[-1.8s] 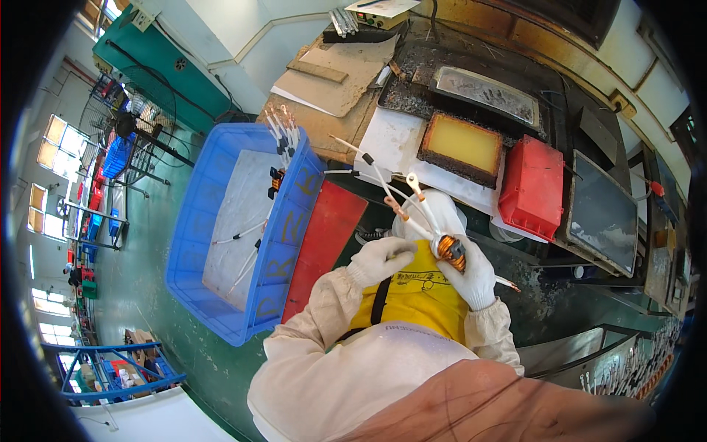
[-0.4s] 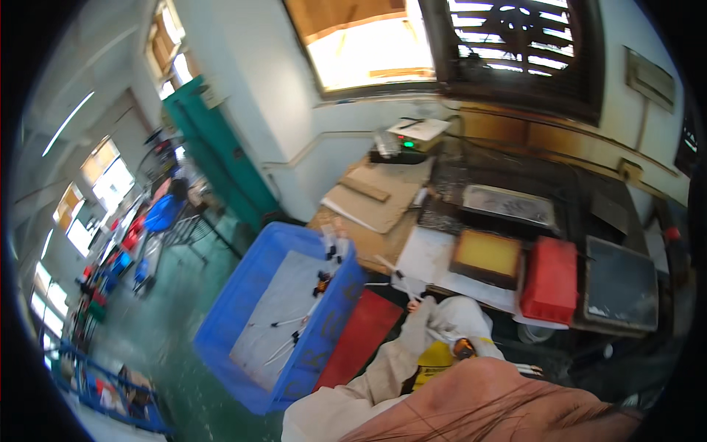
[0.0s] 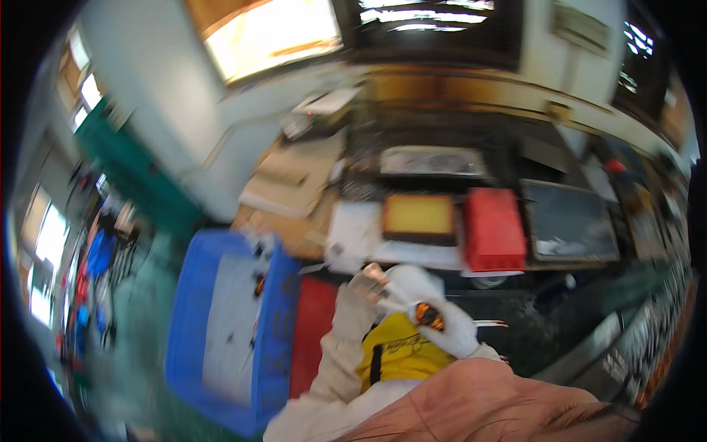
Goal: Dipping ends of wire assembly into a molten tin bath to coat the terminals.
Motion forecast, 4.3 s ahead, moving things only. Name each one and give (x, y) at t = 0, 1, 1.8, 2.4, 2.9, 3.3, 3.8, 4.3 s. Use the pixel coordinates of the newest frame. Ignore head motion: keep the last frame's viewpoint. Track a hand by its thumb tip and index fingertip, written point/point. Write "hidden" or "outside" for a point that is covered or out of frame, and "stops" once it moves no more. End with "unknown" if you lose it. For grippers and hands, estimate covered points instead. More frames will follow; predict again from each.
copper coil with white wire leads: (429, 316) (430, 313) (435, 309) (422, 295) (431, 311) (440, 307) stops
left hand: (367, 290)/(375, 280) (315, 252)/(318, 246) (327, 266)/(341, 257) (326, 256)/(335, 262) (299, 258)/(310, 254) (306, 264)/(316, 273) (331, 251)/(343, 253) (330, 246)/(346, 250)
right hand: (423, 329)/(429, 302) (428, 324)/(434, 299) (429, 320)/(437, 298) (431, 320)/(443, 297) (423, 325)/(432, 301) (434, 318)/(444, 295) (432, 322)/(442, 298) (432, 321)/(454, 289)

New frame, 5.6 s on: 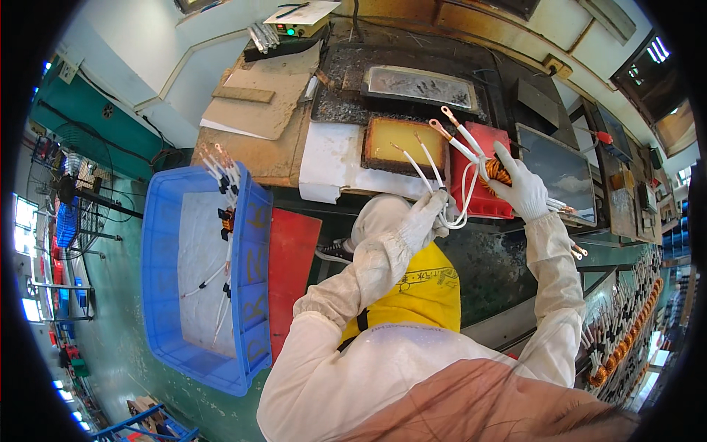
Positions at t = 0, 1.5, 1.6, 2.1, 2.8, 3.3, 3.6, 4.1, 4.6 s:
copper coil with white wire leads: (497, 171) (473, 151) (474, 150) (473, 151) (480, 120) (475, 112) stops
left hand: (441, 192)/(448, 202) (415, 168)/(426, 179) (415, 168)/(427, 178) (413, 168)/(424, 177) (436, 117)/(440, 129) (431, 112)/(434, 122) (427, 110)/(430, 120) (421, 105)/(425, 116) (421, 102)/(425, 114)
right hand: (496, 184)/(498, 145) (472, 153)/(461, 131) (473, 153)/(461, 131) (474, 157)/(463, 130) (475, 117)/(480, 91) (469, 112)/(471, 87) (471, 116)/(470, 95) stops

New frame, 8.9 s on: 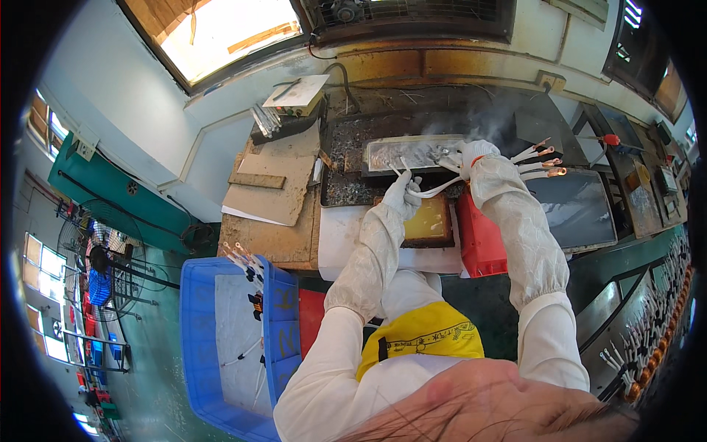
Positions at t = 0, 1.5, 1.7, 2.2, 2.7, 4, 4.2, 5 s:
copper coil with white wire leads: (467, 168) (475, 175) (478, 179) (491, 198) (496, 199) (310, 220) (306, 218) (313, 217)
left hand: (407, 170)/(416, 178) (419, 173)/(427, 184) (425, 175)/(432, 185) (430, 179)/(433, 185) (432, 180)/(433, 186) (263, 169)/(262, 171) (270, 174)/(270, 178) (283, 206)/(277, 210)
right hand: (456, 164)/(464, 154) (471, 173)/(471, 149) (474, 177)/(477, 150) (489, 211)/(508, 179) (489, 210)/(506, 189) (311, 222)/(316, 205) (307, 222)/(309, 207) (315, 232)/(324, 217)

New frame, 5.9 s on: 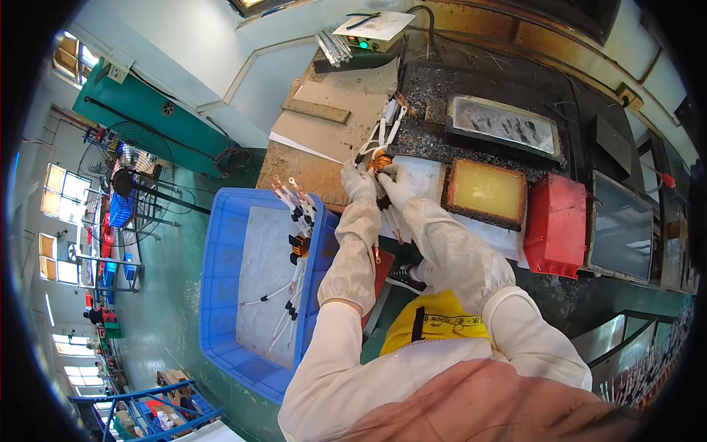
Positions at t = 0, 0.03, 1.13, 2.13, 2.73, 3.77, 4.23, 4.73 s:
copper coil with white wire leads: (299, 249) (299, 249) (299, 249) (307, 236) (305, 236) (400, 297) (460, 312) (478, 317)
left hand: (361, 168)/(355, 164) (361, 165)/(355, 163) (354, 151)/(341, 146) (299, 246)/(298, 245) (292, 243)/(297, 243) (390, 309)/(380, 308) (443, 350)/(451, 341) (500, 324)/(503, 314)
right hand: (378, 175)/(385, 169) (379, 175)/(386, 168) (435, 249)/(426, 239) (453, 270)/(441, 268) (448, 269)/(436, 268) (450, 338)/(445, 323) (538, 327)/(528, 318) (543, 345)/(538, 342)

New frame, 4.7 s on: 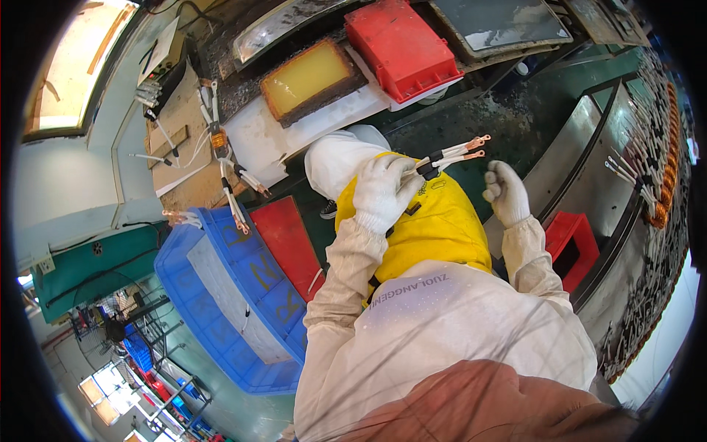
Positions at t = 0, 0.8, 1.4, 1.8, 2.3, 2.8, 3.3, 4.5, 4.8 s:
left hand: (415, 177)/(409, 165) (415, 163)/(405, 159) stops
right hand: (499, 164)/(490, 164) (465, 159)/(451, 158) (448, 147)/(438, 151) (462, 144)/(455, 138) (460, 145)/(452, 132) (462, 143)/(448, 133) (473, 145)/(473, 149) (490, 142)/(470, 147) (494, 139)/(481, 141)

